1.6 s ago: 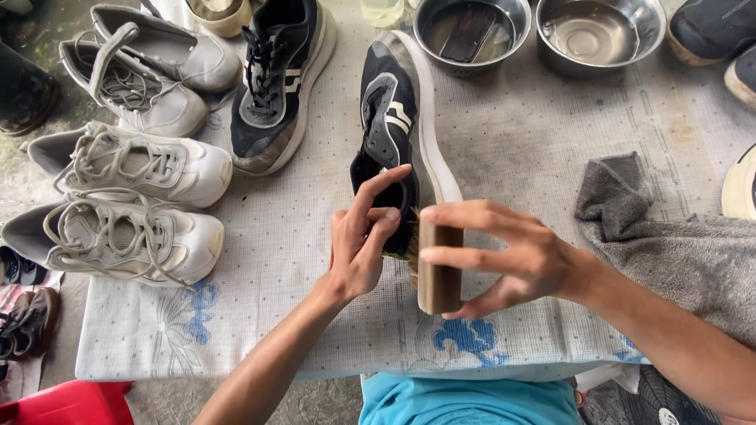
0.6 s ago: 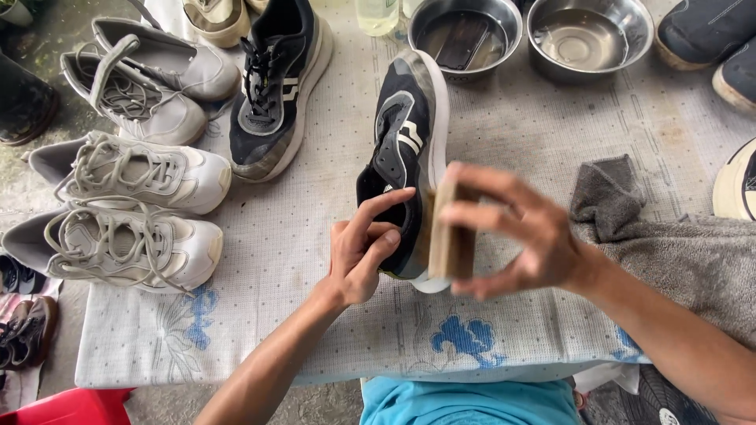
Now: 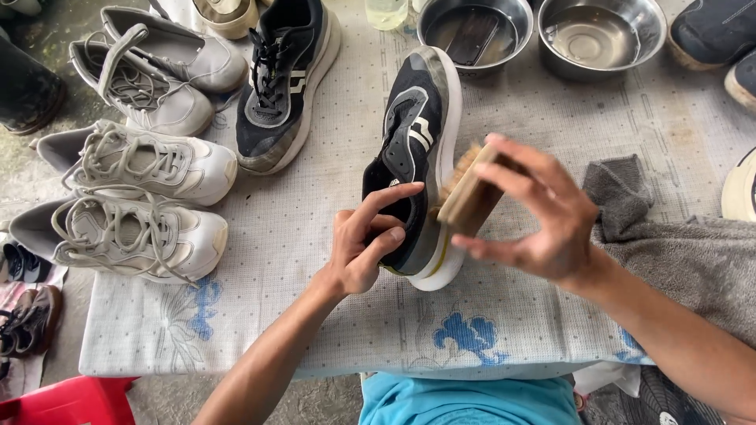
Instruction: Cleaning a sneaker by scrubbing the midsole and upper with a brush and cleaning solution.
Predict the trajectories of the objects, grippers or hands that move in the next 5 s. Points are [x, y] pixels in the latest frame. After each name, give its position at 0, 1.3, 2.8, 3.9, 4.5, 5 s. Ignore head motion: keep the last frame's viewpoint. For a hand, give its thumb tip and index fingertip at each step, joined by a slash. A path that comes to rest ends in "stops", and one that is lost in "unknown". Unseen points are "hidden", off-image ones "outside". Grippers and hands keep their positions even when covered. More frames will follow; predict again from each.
black sneaker with white sole: [416, 163] [411, 156] [421, 158] [428, 167] [427, 168] [433, 173]
wooden scrub brush: [472, 189] [425, 278] [445, 253] [455, 244] [474, 205] [449, 258]
left hand: [396, 231]/[413, 187] [394, 229]/[418, 188] [394, 231]/[413, 173] [389, 238]/[418, 180] [387, 240]/[416, 176] [385, 252]/[412, 173]
right hand: [451, 250]/[475, 183] [422, 317]/[435, 259] [442, 302]/[447, 233] [447, 301]/[455, 228] [457, 263]/[476, 194] [449, 309]/[451, 238]

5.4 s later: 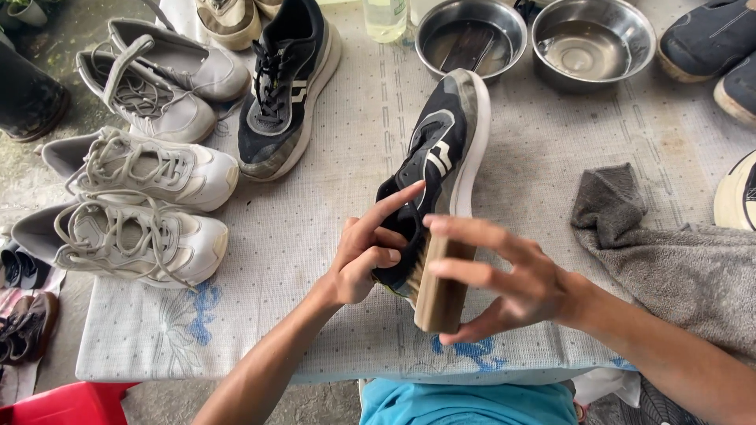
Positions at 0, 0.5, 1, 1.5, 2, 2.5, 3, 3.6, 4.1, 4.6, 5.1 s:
wooden scrub brush: [442, 281] [449, 264] [475, 225] [460, 236] [448, 266] [472, 206] [445, 268] [475, 205] [454, 262] [465, 226] [482, 194]
left hand: [389, 260]/[420, 184] [391, 256]/[422, 183] [391, 255]/[421, 183] [388, 254]/[420, 185] [390, 265]/[423, 171] [404, 267]/[428, 173] [397, 267]/[428, 172] [395, 268]/[426, 169] [390, 265]/[422, 169] stops
right hand: [441, 330]/[445, 258] [438, 311]/[457, 248] [447, 283]/[482, 216] [448, 289]/[466, 218] [443, 302]/[455, 247] [461, 265]/[478, 192] [446, 319]/[452, 245] [462, 265]/[481, 196] [452, 304]/[458, 237] [457, 275]/[475, 209] [466, 252]/[484, 187]

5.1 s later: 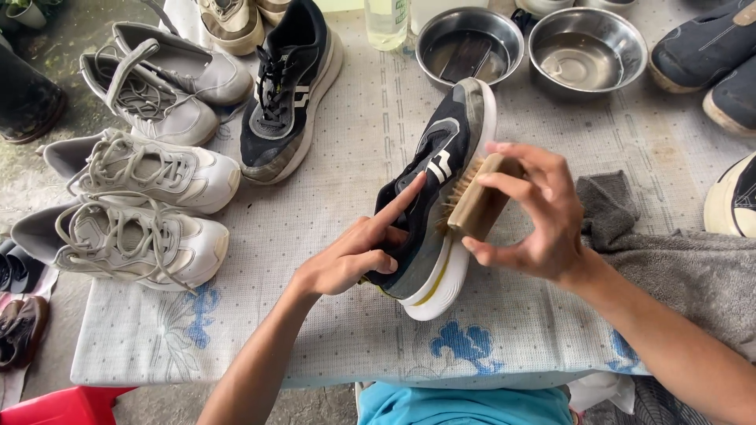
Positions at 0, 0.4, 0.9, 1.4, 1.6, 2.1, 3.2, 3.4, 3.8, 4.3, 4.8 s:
wooden scrub brush: [481, 197] [480, 206] [446, 260] [428, 299] [466, 251] [449, 272] [464, 276] [424, 321] [429, 310] [432, 314] [464, 261]
left hand: [388, 269]/[423, 173] [388, 269]/[422, 173] [393, 257]/[426, 177] [407, 260]/[434, 175] [403, 260]/[432, 175] [403, 260]/[432, 175] [400, 252]/[419, 167] [407, 258]/[422, 169] [406, 254]/[418, 168] stops
right hand: [465, 253]/[483, 190] [463, 265]/[484, 200] [435, 315]/[451, 245] [420, 342]/[435, 287] [445, 304]/[469, 249] [428, 311]/[441, 307] [433, 315]/[459, 289] [421, 323]/[417, 332] [417, 327]/[424, 324] [425, 317]/[423, 340] [448, 300]/[469, 255]

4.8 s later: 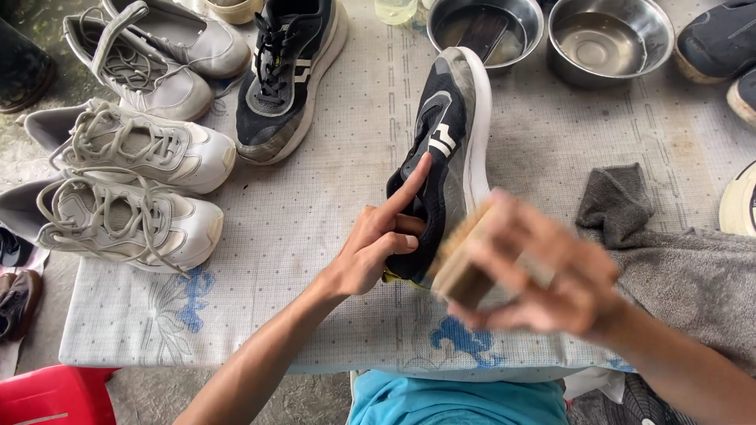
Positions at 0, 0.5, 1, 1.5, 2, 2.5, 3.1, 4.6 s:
wooden scrub brush: [474, 254] [483, 253] [447, 310] [469, 274] [489, 232] [468, 263] [484, 233] [468, 243]
left hand: [407, 244]/[427, 153] [405, 245]/[432, 157] [404, 243]/[430, 153] [403, 244]/[430, 155] [402, 246]/[432, 156] [401, 243]/[430, 154] [398, 246]/[433, 155] [423, 243]/[436, 165]
right hand: [454, 293]/[481, 249] [452, 287]/[471, 273] [438, 333]/[445, 317] [454, 310]/[476, 260] [457, 291]/[493, 221] [449, 312]/[473, 246] [466, 291]/[489, 217] [466, 304]/[468, 222]

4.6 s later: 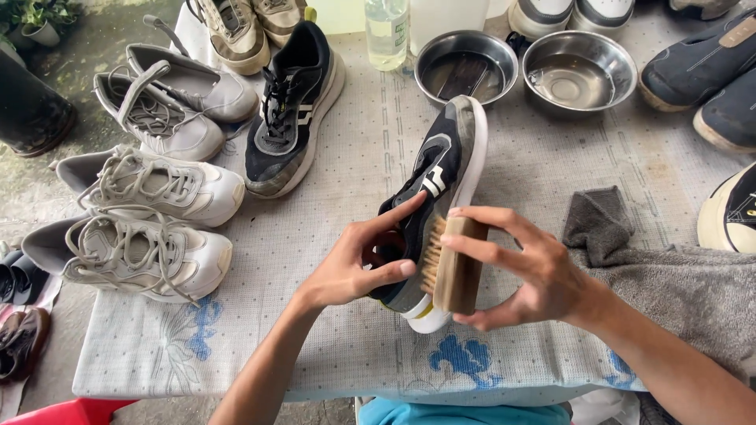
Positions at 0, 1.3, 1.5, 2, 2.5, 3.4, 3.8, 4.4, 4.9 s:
wooden scrub brush: [455, 263] [444, 282] [461, 232] [440, 290] [452, 255] [467, 229] [464, 250] [419, 321] [429, 312]
left hand: [412, 264]/[423, 194] [409, 254]/[419, 191] [410, 259]/[418, 192] [403, 288]/[423, 193] [402, 286]/[424, 194] [399, 277]/[425, 194] [403, 260]/[423, 193] [399, 239]/[421, 192] [401, 237]/[422, 192]
right hand: [457, 322]/[454, 244] [446, 334]/[446, 253] [456, 298]/[466, 216] [451, 346]/[444, 259] [447, 311]/[461, 230] [448, 288]/[472, 218] [439, 311]/[468, 241] [402, 373]/[424, 305] [408, 351]/[441, 291]

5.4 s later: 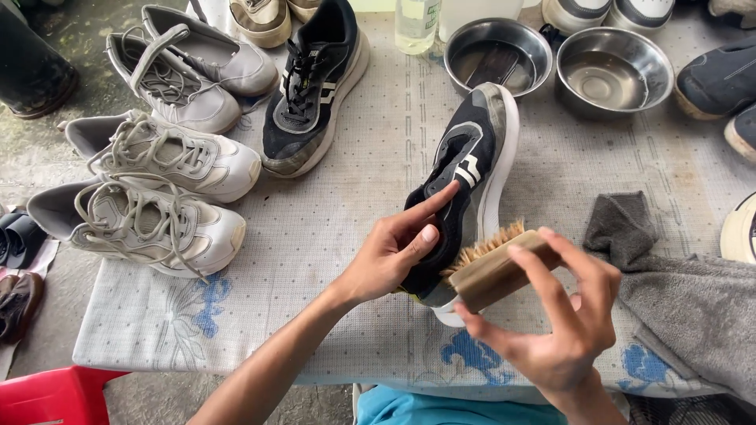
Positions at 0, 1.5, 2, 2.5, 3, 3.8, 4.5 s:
wooden scrub brush: [500, 268] [489, 289] [470, 318] [492, 298] [484, 305] [501, 268] [498, 224]
left hand: [435, 230]/[454, 183] [437, 232]/[458, 185] [440, 235]/[459, 186] [440, 235]/[458, 185] [439, 235]/[457, 186] [452, 253]/[458, 183] [443, 239]/[452, 185]
right hand: [450, 315]/[510, 257] [436, 325]/[500, 281] [453, 357]/[487, 299] [463, 342]/[506, 285] [458, 352]/[501, 297] [495, 317]/[512, 243] [496, 293]/[502, 211]

